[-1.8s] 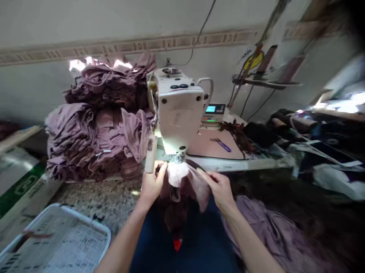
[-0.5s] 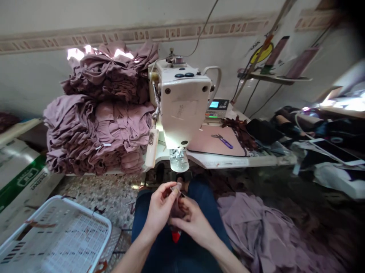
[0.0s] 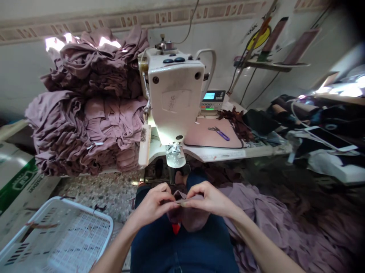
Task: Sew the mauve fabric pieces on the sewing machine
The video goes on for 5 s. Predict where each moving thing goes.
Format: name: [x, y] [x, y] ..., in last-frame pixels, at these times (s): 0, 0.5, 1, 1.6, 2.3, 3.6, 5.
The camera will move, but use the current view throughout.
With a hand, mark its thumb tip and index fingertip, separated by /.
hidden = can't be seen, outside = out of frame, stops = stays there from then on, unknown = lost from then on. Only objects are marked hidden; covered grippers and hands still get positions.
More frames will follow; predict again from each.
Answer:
mauve fabric piece: [188, 214] [183, 206] [172, 199] [184, 182] [177, 178] [183, 208] [187, 172]
left hand: [179, 205]/[177, 209] [174, 189]/[173, 187] [167, 176]/[171, 184] [170, 155]/[162, 158] [158, 159]/[154, 165] [175, 192]/[175, 191] [171, 150]/[163, 152]
right hand: [182, 204]/[186, 207] [188, 187]/[191, 196] [190, 176]/[189, 182] [190, 155]/[190, 162] [197, 166]/[196, 170] [187, 190]/[190, 196] [191, 148]/[191, 154]

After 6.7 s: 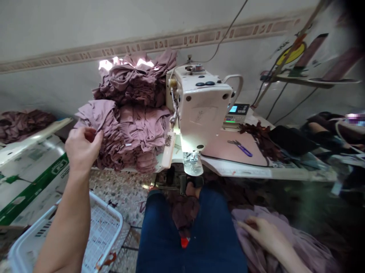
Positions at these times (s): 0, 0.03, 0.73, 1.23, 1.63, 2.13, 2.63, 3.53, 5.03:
mauve fabric piece: [96, 118] [96, 118] [159, 192] [202, 216] [195, 209] [192, 194] [192, 187] [183, 179] [195, 203]
left hand: [102, 134]/[92, 128] [101, 134]/[94, 132] [176, 195]/[178, 190] [192, 215]/[186, 220] [191, 195]/[190, 191] [185, 178]/[187, 187] [187, 163]/[180, 167] [172, 161]/[167, 164] [187, 188]/[192, 190]

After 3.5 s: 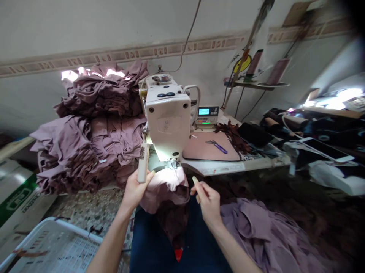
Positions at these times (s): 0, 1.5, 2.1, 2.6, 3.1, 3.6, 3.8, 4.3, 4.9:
mauve fabric piece: [165, 190] [179, 214] [178, 200] [179, 186] [187, 206] [200, 201] [250, 235] [244, 232] hidden
mauve fabric piece: hidden hidden hidden hidden hidden [58, 137] [63, 146] [171, 221] [185, 222]
left hand: [153, 172]/[150, 175] [171, 199]/[177, 200] [168, 178]/[164, 187] [169, 165]/[161, 169] [102, 173]/[100, 171] [62, 149]/[55, 156] [75, 161]/[66, 160] [166, 205]/[168, 207] [179, 210]/[175, 209]
right hand: [193, 181]/[190, 191] [185, 197]/[187, 206] [184, 176]/[185, 183] [186, 164]/[188, 172] [206, 193]/[208, 206] [218, 197]/[222, 208] [240, 185]/[248, 192] [162, 229]/[164, 227] [185, 205]/[188, 211]

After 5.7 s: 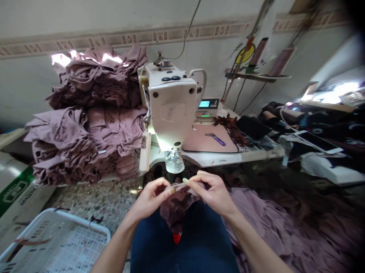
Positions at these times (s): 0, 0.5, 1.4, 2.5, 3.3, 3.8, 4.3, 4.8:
mauve fabric piece: [178, 200] [180, 205] [176, 187] [162, 180] [184, 229] [185, 202] [182, 193] [181, 182]
left hand: [175, 189]/[170, 195] [173, 189]/[177, 189] [169, 163]/[163, 166] [154, 164]/[150, 169] [186, 219]/[182, 211] [173, 188]/[176, 188] [170, 175]/[170, 181] [170, 163]/[164, 163]
right hand: [187, 180]/[189, 189] [188, 185]/[192, 195] [185, 160]/[186, 168] [178, 181]/[172, 185] [180, 219]/[190, 223] [186, 186]/[189, 194] [189, 173]/[189, 181] [190, 161]/[190, 169]

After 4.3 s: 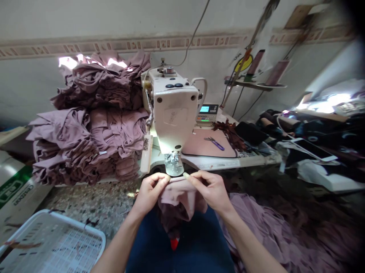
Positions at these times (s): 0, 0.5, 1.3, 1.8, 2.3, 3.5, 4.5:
mauve fabric piece: [181, 196] [180, 185] [183, 179] [190, 200] [200, 199] [242, 217] hidden
mauve fabric piece: hidden hidden hidden hidden hidden [188, 224] [179, 197]
left hand: [169, 178]/[170, 184] [170, 165]/[163, 166] [172, 159]/[164, 161] [106, 166]/[105, 165] unknown
right hand: [188, 176]/[189, 183] [189, 164]/[190, 172] [190, 160]/[189, 165] [204, 193]/[207, 203] [219, 195]/[220, 202] [181, 220]/[184, 226] [186, 175]/[185, 183]

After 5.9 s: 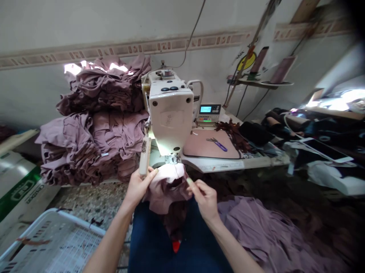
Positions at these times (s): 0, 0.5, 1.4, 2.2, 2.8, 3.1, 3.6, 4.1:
mauve fabric piece: [167, 188] [171, 197] [183, 209] [179, 194] [179, 183] [187, 189] [188, 190] [236, 226]
mauve fabric piece: hidden hidden hidden hidden hidden [58, 129] [56, 108] [67, 179]
left hand: [157, 170]/[154, 173] [163, 180]/[159, 189] [171, 193]/[175, 190] [170, 171]/[162, 175] [167, 163]/[162, 168] [86, 129]/[84, 128] [42, 93]/[38, 99] [63, 148]/[69, 154]
right hand: [188, 181]/[187, 190] [177, 191]/[180, 202] [186, 191]/[188, 200] [189, 169]/[189, 175] [190, 165]/[191, 170] [200, 182]/[206, 194] [205, 193]/[207, 200] [223, 197]/[224, 200]

